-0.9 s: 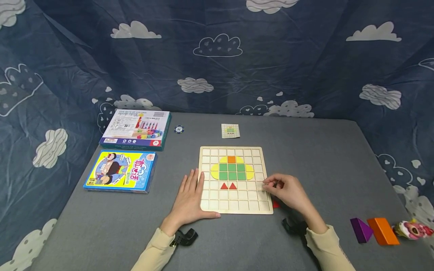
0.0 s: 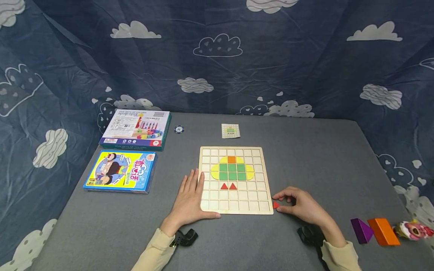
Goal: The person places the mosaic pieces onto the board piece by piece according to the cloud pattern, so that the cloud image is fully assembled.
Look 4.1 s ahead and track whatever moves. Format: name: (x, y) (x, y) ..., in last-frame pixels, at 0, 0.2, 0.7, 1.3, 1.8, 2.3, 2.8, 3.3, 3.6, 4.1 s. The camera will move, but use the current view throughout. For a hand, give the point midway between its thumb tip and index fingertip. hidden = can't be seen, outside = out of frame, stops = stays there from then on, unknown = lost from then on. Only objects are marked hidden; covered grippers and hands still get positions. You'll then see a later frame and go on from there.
red triangle mosaic piece: (275, 205) (276, 205) (276, 202) (278, 200) (279, 199) (277, 199) (266, 189) (247, 187) (243, 187) hidden
right hand: (280, 203) (280, 203) (280, 200) (283, 198) (282, 198) (284, 198) (272, 188) (253, 186) (249, 186) unknown

